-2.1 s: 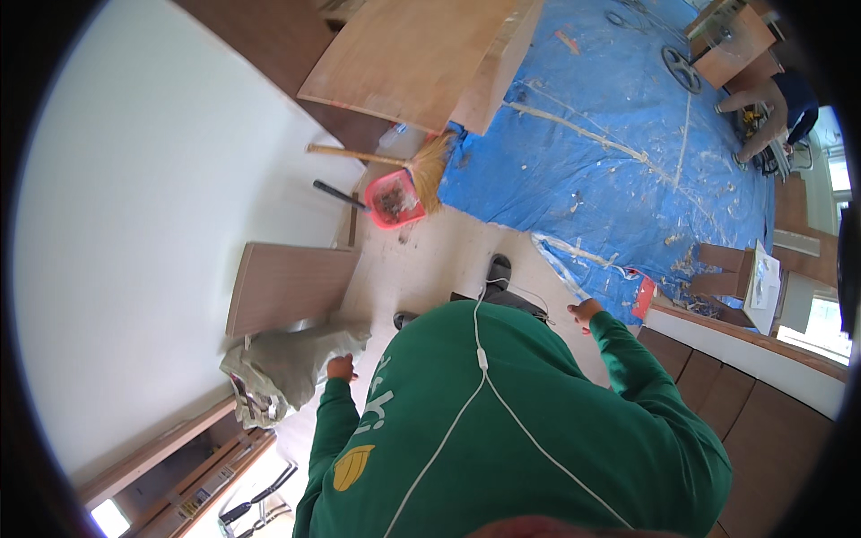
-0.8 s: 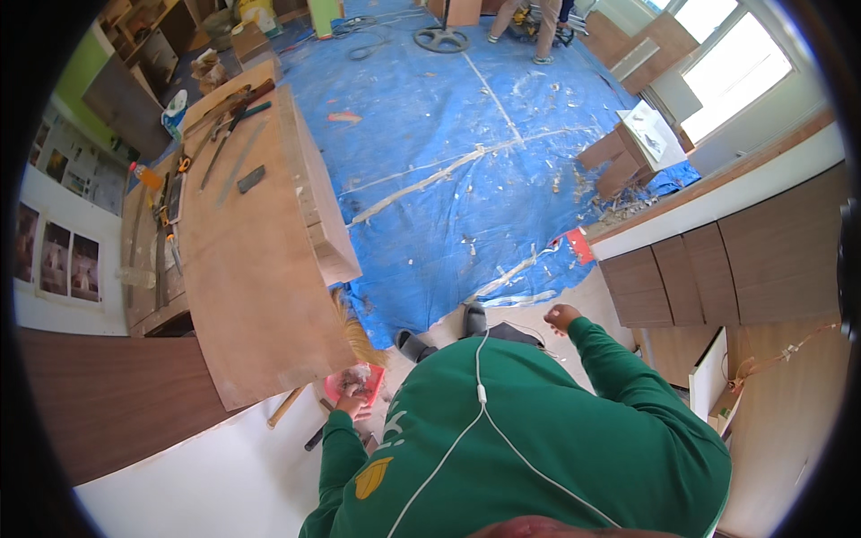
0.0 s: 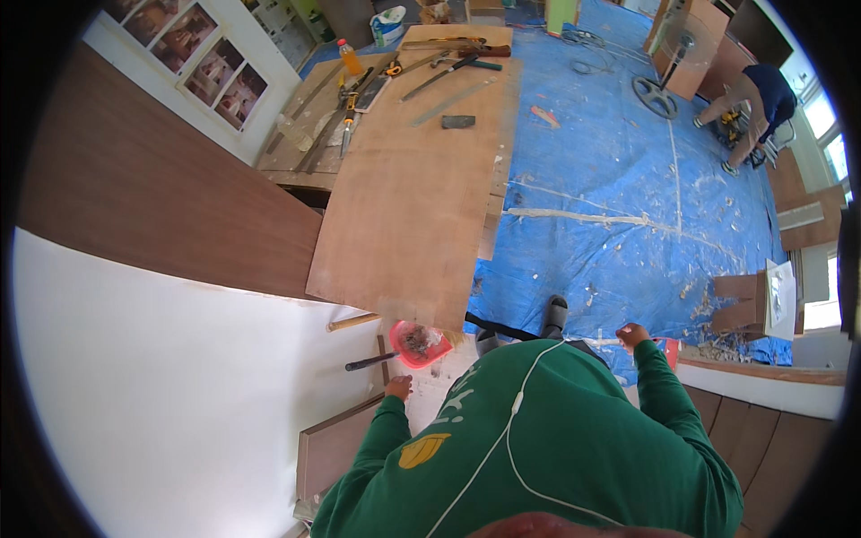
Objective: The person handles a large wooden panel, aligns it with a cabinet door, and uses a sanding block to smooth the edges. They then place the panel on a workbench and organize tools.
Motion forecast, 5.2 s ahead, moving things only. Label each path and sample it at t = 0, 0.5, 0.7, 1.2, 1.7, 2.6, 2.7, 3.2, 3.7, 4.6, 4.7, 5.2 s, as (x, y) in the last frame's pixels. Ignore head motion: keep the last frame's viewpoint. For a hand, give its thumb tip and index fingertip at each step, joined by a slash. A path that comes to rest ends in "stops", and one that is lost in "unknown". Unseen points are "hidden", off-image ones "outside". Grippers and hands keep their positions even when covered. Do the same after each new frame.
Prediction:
left hand: (410, 374)/(410, 376) (428, 401)/(429, 390) (440, 381)/(438, 365) (487, 291)/(475, 291) (476, 158)/(474, 176) (423, 146)/(405, 157) stops
right hand: (615, 331)/(617, 336) (622, 304)/(631, 320) (641, 297)/(644, 308) (648, 287)/(650, 300) (653, 230)/(659, 237) (468, 141)/(459, 129) (474, 140)/(463, 128) (484, 113)/(464, 102) (482, 117)/(461, 106) (398, 62)/(399, 63) (404, 55)/(404, 57) (472, 48)/(474, 46)

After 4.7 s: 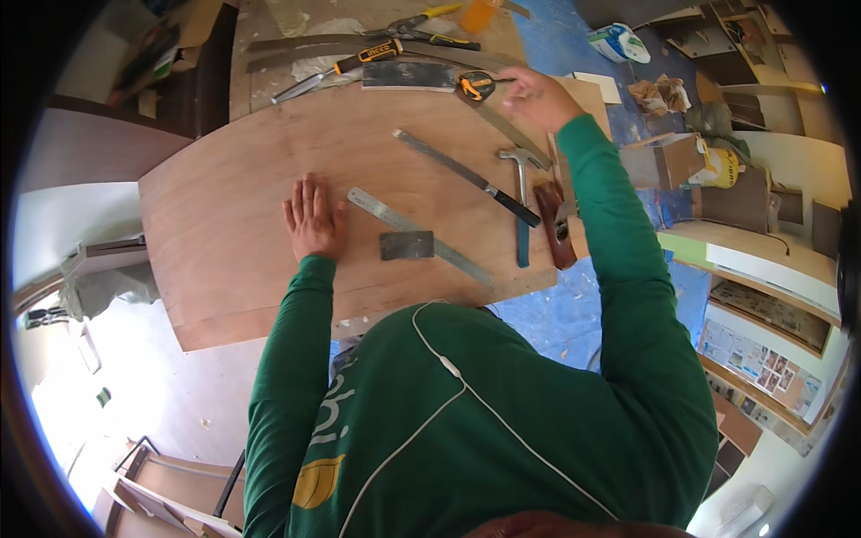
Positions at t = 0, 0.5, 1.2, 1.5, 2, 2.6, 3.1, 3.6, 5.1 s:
black and orange utility knife: (575, 168) (574, 167) (604, 169) (585, 140) (500, 131) (481, 140) (421, 85) (324, 53) (327, 52)
right hand: (497, 95)/(499, 94) (576, 178)/(584, 178) (603, 165)/(602, 173) (593, 132)/(583, 144) (505, 125)/(496, 139) (479, 168)/(469, 133) (419, 111)/(431, 83) (349, 56)/(333, 38) (366, 62)/(369, 36)

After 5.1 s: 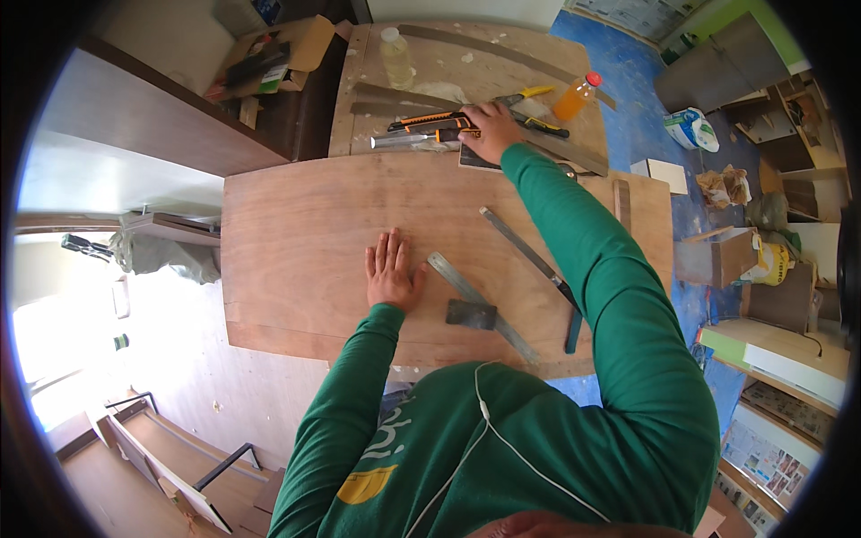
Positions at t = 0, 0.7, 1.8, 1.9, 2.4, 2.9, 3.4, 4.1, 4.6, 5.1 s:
long dark sanding block: (480, 159) (500, 156) (448, 89) stops
orange and black tape measure: (559, 177) (559, 177) (559, 177) (559, 177) (556, 170) (410, 106) (379, 112) stops
short gray-brown laminate strip: (579, 217) (579, 217) (579, 217) (579, 217) (579, 217) hidden hidden (553, 171) (473, 55) (465, 80)
right hand: (462, 136)/(468, 111) (526, 169)/(525, 138) (532, 105)/(516, 88) (530, 102)/(524, 86) (560, 189)/(556, 161) (417, 119)/(412, 92) (427, 108)/(435, 102) (568, 201)/(572, 183) (495, 69)/(506, 46) (585, 181)/(586, 192)

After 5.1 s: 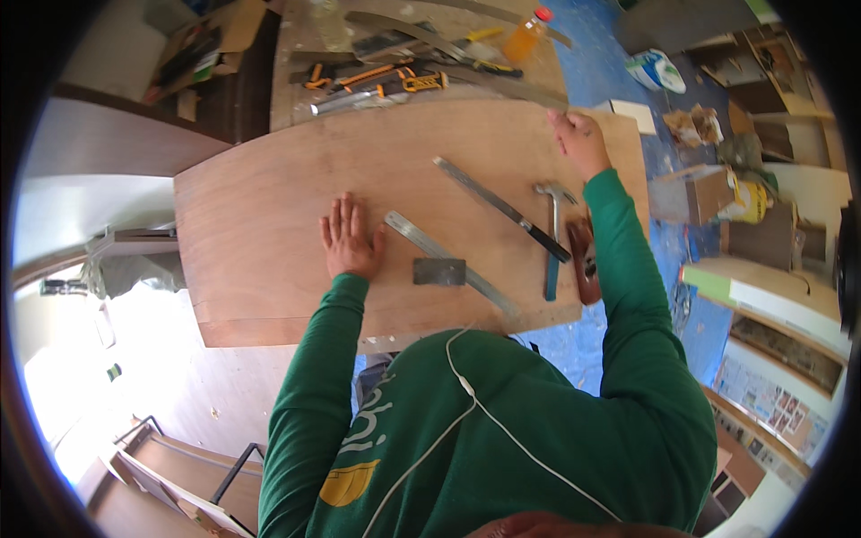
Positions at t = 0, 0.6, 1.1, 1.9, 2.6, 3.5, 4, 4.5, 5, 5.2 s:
small dark rectangular sheet: (439, 272) (439, 272) (433, 270) (369, 96) stops
steel ruler: (452, 264) (452, 264) (452, 264) (452, 264) (450, 261) (483, 230) (497, 222) (524, 226) (546, 196) (513, 99)
long file with black handle: (503, 207) (503, 207) (503, 207) (503, 207) (503, 207) (503, 207) (503, 210) (528, 232) (545, 208) (509, 118)
claw hammer with teal handle: (554, 237) (554, 237) (554, 237) (554, 237) (554, 237) (554, 237) (554, 237) (556, 235) (546, 230) (514, 154)
right hand: (546, 119)/(548, 131) (529, 245)/(538, 230) (446, 285)/(443, 257) (410, 95)/(423, 72) (491, 298)/(490, 281) (522, 266)/(532, 247) (537, 258)/(549, 246) (544, 274)/(557, 270) (542, 264)/(548, 257) (513, 189)/(520, 182)

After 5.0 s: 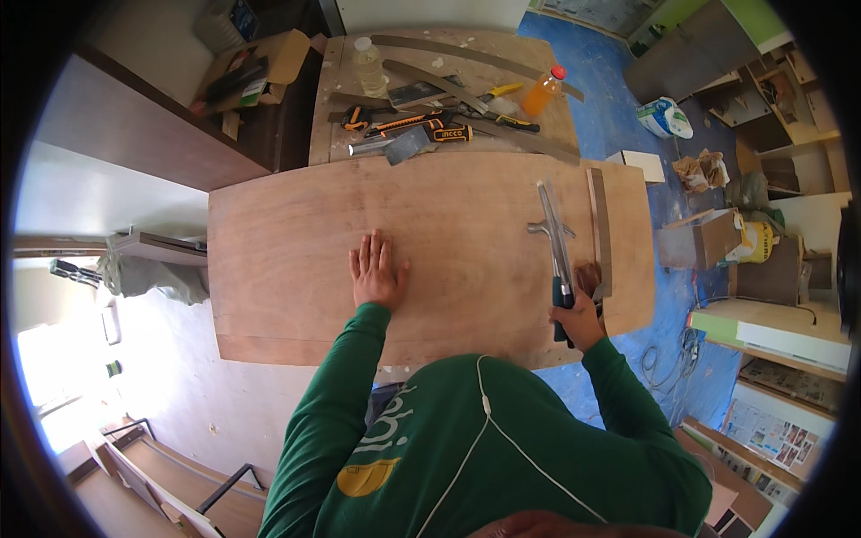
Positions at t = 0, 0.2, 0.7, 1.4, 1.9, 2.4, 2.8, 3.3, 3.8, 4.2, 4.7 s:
steel ruler: (557, 242) (530, 151) (485, 54) (454, 74) (454, 79) (469, 88) stops
long file with black handle: (556, 253) (525, 170) (482, 69) (470, 73) (462, 74) (461, 76) (461, 76) (461, 76) (461, 76) (461, 76) hidden
claw hammer with teal handle: (556, 273) (529, 202) (491, 99) (490, 102) (484, 82) (494, 108) stops
long flat wooden stick: (600, 231) (600, 231) (600, 231) (600, 231) (600, 231) (600, 231) (597, 223) (599, 184) (566, 103) (566, 98) (566, 121)
right hand: (552, 306)/(557, 299) (527, 235)/(534, 229) (483, 107)/(487, 110) (483, 99)/(496, 95) (474, 96)/(486, 87) (630, 223)/(634, 223) (596, 266)/(606, 269) (599, 211)/(608, 216) (579, 119)/(584, 116) (569, 110)/(570, 107) (604, 293)/(611, 282)

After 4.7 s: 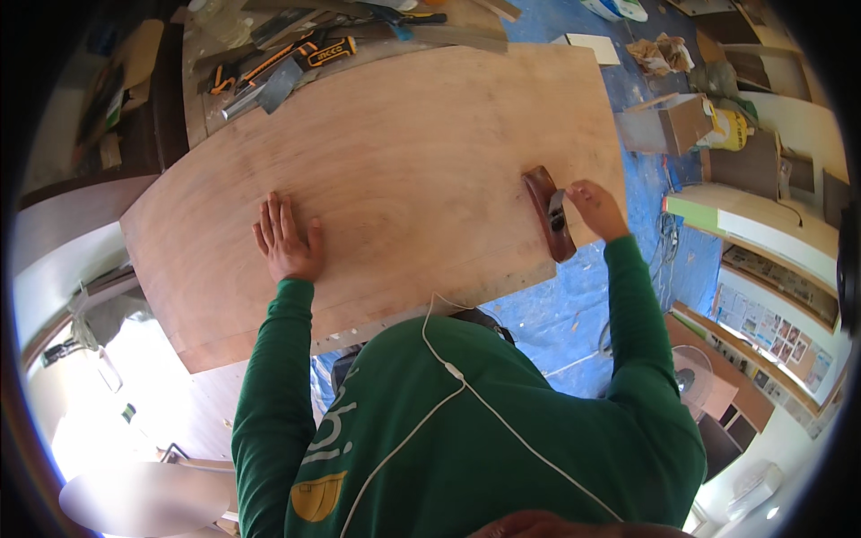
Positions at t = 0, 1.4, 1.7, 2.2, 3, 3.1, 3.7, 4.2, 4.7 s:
wooden hand plane: (549, 214) (504, 196) (461, 224) (361, 350) (294, 408) (297, 400) (379, 331) (423, 315) (406, 155)
left hand: (313, 220)/(284, 195) (312, 221)/(285, 198) (311, 219)/(289, 199) (367, 393)/(357, 399) (266, 437)/(262, 437) (263, 412)/(261, 409) (325, 396)/(320, 394) (308, 381)/(304, 373) (322, 384)/(313, 377)
right hand: (565, 196)/(572, 182) (553, 189)/(478, 194) (514, 223)/(438, 229) (401, 360)/(348, 343) (310, 424)/(301, 405) (314, 419)/(303, 395) (384, 326)/(377, 333) (431, 314)/(418, 317) (408, 195)/(418, 179)

